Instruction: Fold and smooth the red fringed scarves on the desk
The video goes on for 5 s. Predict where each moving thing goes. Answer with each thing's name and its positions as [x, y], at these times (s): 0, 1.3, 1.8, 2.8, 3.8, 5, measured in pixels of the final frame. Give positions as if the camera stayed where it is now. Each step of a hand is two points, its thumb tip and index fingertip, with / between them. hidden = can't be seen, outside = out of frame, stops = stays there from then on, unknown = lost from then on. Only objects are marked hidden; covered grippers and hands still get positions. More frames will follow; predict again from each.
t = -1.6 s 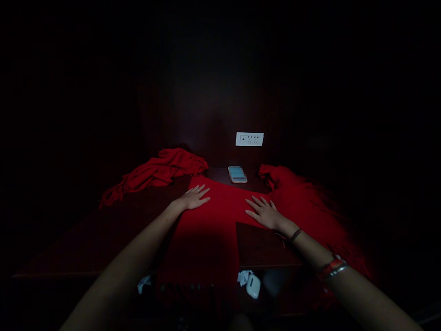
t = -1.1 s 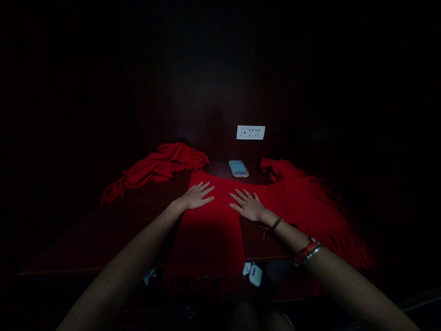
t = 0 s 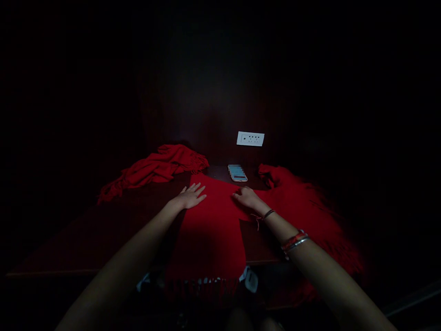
red fringed scarf: [214, 221] [211, 220] [209, 220] [203, 221] [202, 222] [206, 225]
left hand: [207, 196]/[204, 187] [197, 211]/[197, 188] [208, 199]/[207, 188] [212, 207]/[208, 189] unknown
right hand: [233, 193]/[236, 193] [249, 186]/[248, 186] [226, 198]/[228, 185] [226, 204]/[228, 193] [227, 193]/[230, 191] unknown

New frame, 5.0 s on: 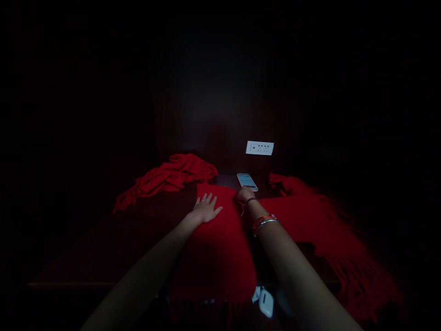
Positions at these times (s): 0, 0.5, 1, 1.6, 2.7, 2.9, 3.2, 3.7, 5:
red fringed scarf: [217, 237] [230, 240] [248, 231] [319, 240] [220, 216] [223, 219] [224, 221] [223, 224] [237, 216]
left hand: [223, 208]/[216, 197] [227, 208]/[217, 196] [227, 199]/[217, 186] unknown

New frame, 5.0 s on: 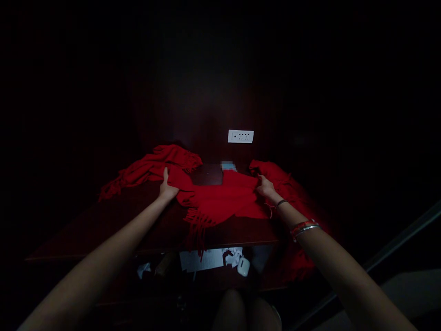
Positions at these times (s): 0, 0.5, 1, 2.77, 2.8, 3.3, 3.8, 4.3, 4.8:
red fringed scarf: [217, 199] [200, 187] [210, 200] [236, 207] [236, 207] [233, 210] stops
right hand: [258, 190]/[258, 177] [258, 185]/[257, 172] [250, 193]/[253, 181] [266, 209]/[261, 198] [268, 209]/[262, 198] [240, 200]/[240, 186] [236, 201]/[235, 195] [239, 184]/[240, 187] [239, 188]/[240, 183]

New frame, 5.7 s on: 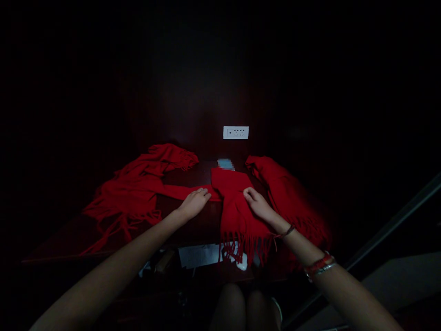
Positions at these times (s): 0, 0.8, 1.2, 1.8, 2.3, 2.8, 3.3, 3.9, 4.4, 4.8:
left hand: [206, 199]/[209, 200] [211, 207]/[210, 193] unknown
right hand: [244, 194]/[243, 197] [245, 202]/[241, 199] [250, 202]/[243, 197] [250, 203]/[250, 209] [255, 212]/[255, 203] [260, 201]/[259, 194] [256, 200]/[256, 193] [239, 195]/[235, 188] [230, 203]/[230, 193] [260, 204]/[255, 205]

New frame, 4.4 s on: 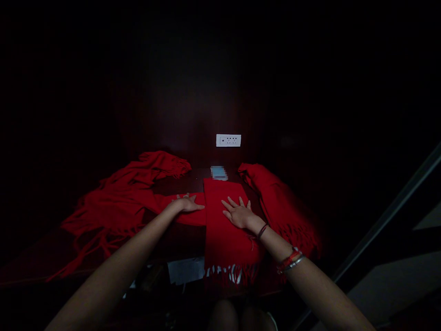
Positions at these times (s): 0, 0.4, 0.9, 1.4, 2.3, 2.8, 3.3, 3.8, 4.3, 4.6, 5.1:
left hand: [206, 203]/[199, 193] [217, 197]/[212, 190] [225, 200]/[222, 187] [231, 216]/[227, 196] unknown
right hand: [222, 212]/[222, 201] [251, 213]/[246, 213] [251, 211]/[250, 211] [248, 205]/[248, 206] [249, 205]/[251, 201] [254, 214]/[248, 206] [243, 210]/[242, 210] [247, 214]/[243, 215] [232, 219]/[234, 205] [224, 198]/[230, 190] [209, 199]/[214, 191]

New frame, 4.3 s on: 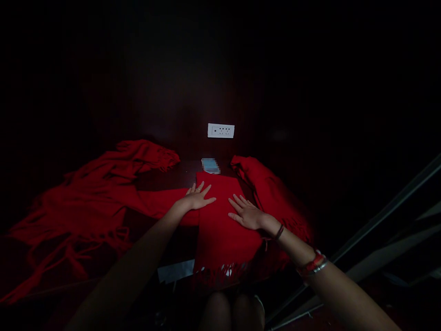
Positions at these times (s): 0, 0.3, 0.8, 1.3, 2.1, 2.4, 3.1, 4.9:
red fringed scarf: [220, 219] [221, 219] [215, 218] [215, 219] [210, 220] [212, 220] [212, 219] [219, 222]
left hand: [217, 200]/[210, 186] [203, 188]/[195, 180] [186, 188]/[178, 182] [179, 187]/[172, 182] [174, 190]/[168, 185] [171, 191]/[162, 185] [202, 189]/[196, 180] [184, 191]/[179, 184]
right hand: [227, 215]/[228, 200] [218, 193]/[223, 185] [201, 194]/[206, 185] [201, 191]/[198, 194] [204, 197]/[203, 186] unknown

